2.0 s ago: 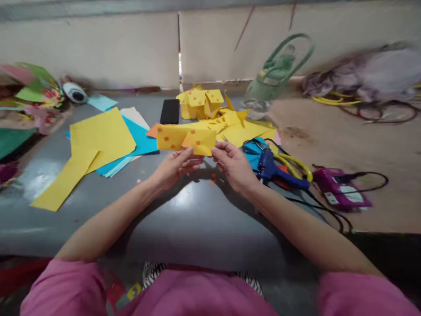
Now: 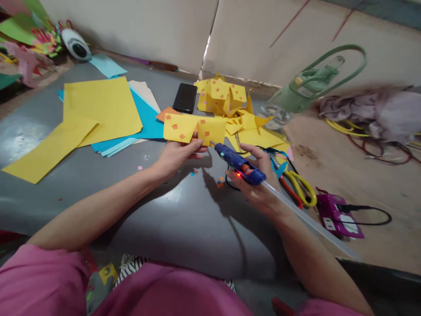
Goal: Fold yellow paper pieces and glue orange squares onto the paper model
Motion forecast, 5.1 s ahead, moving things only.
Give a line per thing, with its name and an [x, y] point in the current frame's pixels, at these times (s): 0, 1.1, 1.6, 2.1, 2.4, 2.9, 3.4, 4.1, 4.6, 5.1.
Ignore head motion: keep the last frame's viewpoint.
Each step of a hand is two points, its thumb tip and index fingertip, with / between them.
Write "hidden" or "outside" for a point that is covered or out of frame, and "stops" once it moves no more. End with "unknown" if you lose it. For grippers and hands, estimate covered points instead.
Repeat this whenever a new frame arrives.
blue hot glue gun: [241, 164] [238, 167] [235, 167] [282, 168] [285, 175] [284, 180] stops
small orange paper square: [222, 179] [222, 179] [222, 179] [222, 179] [222, 179] [218, 182] [221, 179] [224, 151] [214, 145] [214, 146]
left hand: [202, 139]/[205, 138] [205, 140]/[206, 138] [203, 140]/[205, 141] [200, 137]/[200, 135] [200, 137]/[200, 135] [202, 136]/[200, 135] [200, 137]/[200, 136] [204, 141]/[205, 141] [209, 141]/[206, 143] [211, 143]/[208, 141]
right hand: [225, 171]/[237, 145] [222, 173]/[235, 148] [219, 176]/[233, 149] [271, 177]/[283, 146] [264, 177]/[262, 176] [217, 186]/[218, 186] [222, 179]/[222, 181] [224, 151]/[229, 154] [213, 143]/[220, 148] [213, 144]/[220, 149]

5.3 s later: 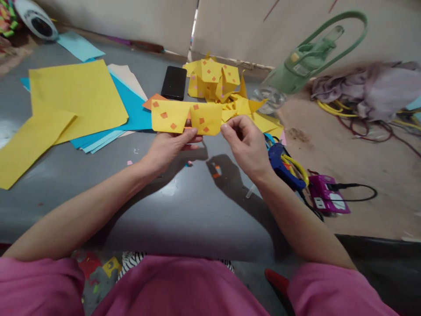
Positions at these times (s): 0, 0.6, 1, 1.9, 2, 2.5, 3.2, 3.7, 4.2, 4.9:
folded yellow paper model with orange squares: [187, 117] [184, 113] [188, 114] [179, 121] [178, 119] [178, 127] [177, 131] [179, 134] [181, 138] [191, 119]
left hand: [199, 127]/[198, 126] [198, 125]/[197, 126] [194, 124]/[195, 119] [169, 125]/[166, 118] [164, 127]/[164, 121] [156, 122]/[161, 117] [160, 126]/[161, 121] [162, 128]/[162, 123] [164, 132]/[162, 128] [171, 111]/[169, 106]
right hand: [218, 124]/[223, 132] [208, 140]/[195, 126] [222, 125]/[222, 116] [197, 117]/[204, 112] [196, 120]/[203, 114] [206, 121]/[211, 113] [209, 125]/[210, 118] [208, 128]/[208, 121] [204, 128]/[208, 126] [212, 110]/[212, 109]

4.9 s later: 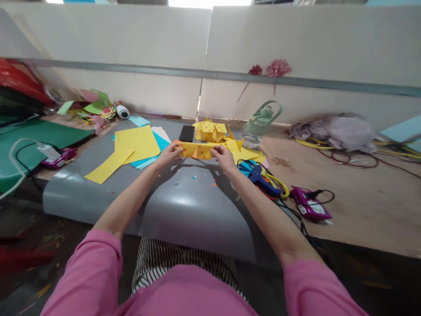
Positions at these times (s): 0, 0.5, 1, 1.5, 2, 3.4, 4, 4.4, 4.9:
folded yellow paper model with orange squares: [196, 151] [202, 141] [208, 131] stops
large yellow paper sheet: [136, 143] [136, 143] [136, 143] [137, 139] [137, 139] [174, 150] [185, 162] [192, 178] [178, 175]
left hand: [185, 147]/[184, 145] [181, 148]/[181, 148] [151, 136]/[155, 134] [157, 155]/[155, 154] [156, 147]/[158, 150] [188, 158]/[185, 163] [204, 192]/[207, 194] [160, 189]/[171, 189] [184, 192]/[187, 194]

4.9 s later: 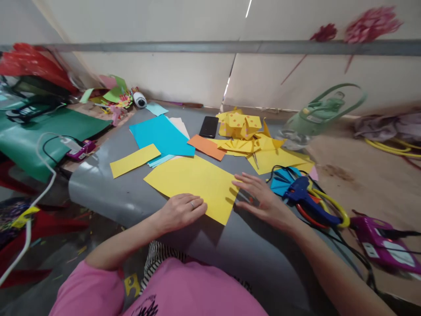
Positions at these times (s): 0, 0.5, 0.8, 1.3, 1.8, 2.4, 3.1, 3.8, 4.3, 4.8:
large yellow paper sheet: [195, 183] [202, 178] [199, 176] [196, 180] [195, 180] [195, 180] [195, 179] [188, 179] stops
left hand: [201, 207]/[205, 207] [199, 187]/[195, 188] [189, 193]/[189, 193] [181, 184]/[176, 185] [180, 182]/[178, 178] [181, 183]/[180, 181] [198, 187]/[200, 187] [210, 196]/[203, 175] stops
right hand: [237, 199]/[229, 182] [239, 200]/[234, 198] [240, 196]/[235, 197] [239, 194]/[247, 203] [238, 198]/[249, 206] [239, 198]/[248, 207] [244, 207]/[249, 210] [246, 207]/[232, 203] [239, 205]/[235, 205] [228, 220]/[221, 215]

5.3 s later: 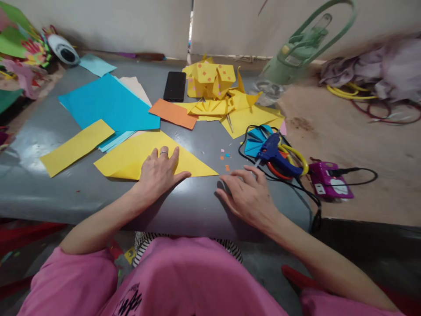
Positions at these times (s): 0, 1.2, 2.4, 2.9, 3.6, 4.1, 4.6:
large yellow paper sheet: [153, 156] [148, 158] [182, 150] [179, 143] [188, 118] [186, 159] [188, 178]
left hand: [187, 171]/[176, 147] [173, 182]/[172, 163] [120, 94]/[120, 110] [88, 35]/[129, 78] [158, 140]/[162, 138] [176, 133]/[173, 142] [186, 149]/[181, 157]
right hand: [218, 188]/[218, 181] [194, 183]/[189, 176] [189, 144]/[198, 148] [198, 132]/[202, 136] [209, 111]/[208, 108] [193, 133]/[188, 124] [189, 120]/[189, 119]

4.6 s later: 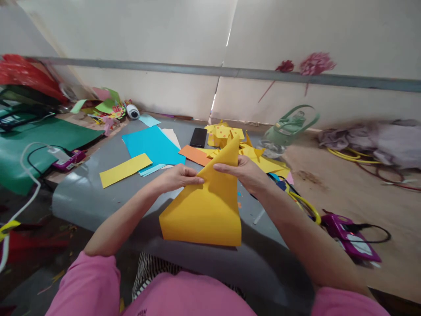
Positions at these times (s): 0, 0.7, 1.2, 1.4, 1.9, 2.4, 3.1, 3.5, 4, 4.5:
large yellow paper sheet: [207, 204] [193, 226] [185, 226] [186, 228] [202, 193] [212, 176] [224, 199] [218, 187] [216, 173] [201, 198]
left hand: [208, 182]/[202, 187] [206, 200]/[194, 205] [191, 202]/[184, 206] [194, 202]/[188, 206] [195, 171]/[195, 175] [190, 177]/[193, 176] [182, 170]/[189, 169] [191, 178]/[187, 178] [187, 173]/[183, 168] [173, 194]/[173, 193]
right hand: [213, 163]/[210, 162] [202, 193]/[208, 199] [230, 154]/[231, 154] [218, 180]/[224, 181] [213, 184]/[209, 183] [227, 177]/[222, 172] [232, 179]/[230, 174] [243, 162]/[234, 154] [238, 168]/[240, 168] [230, 199]/[224, 200]

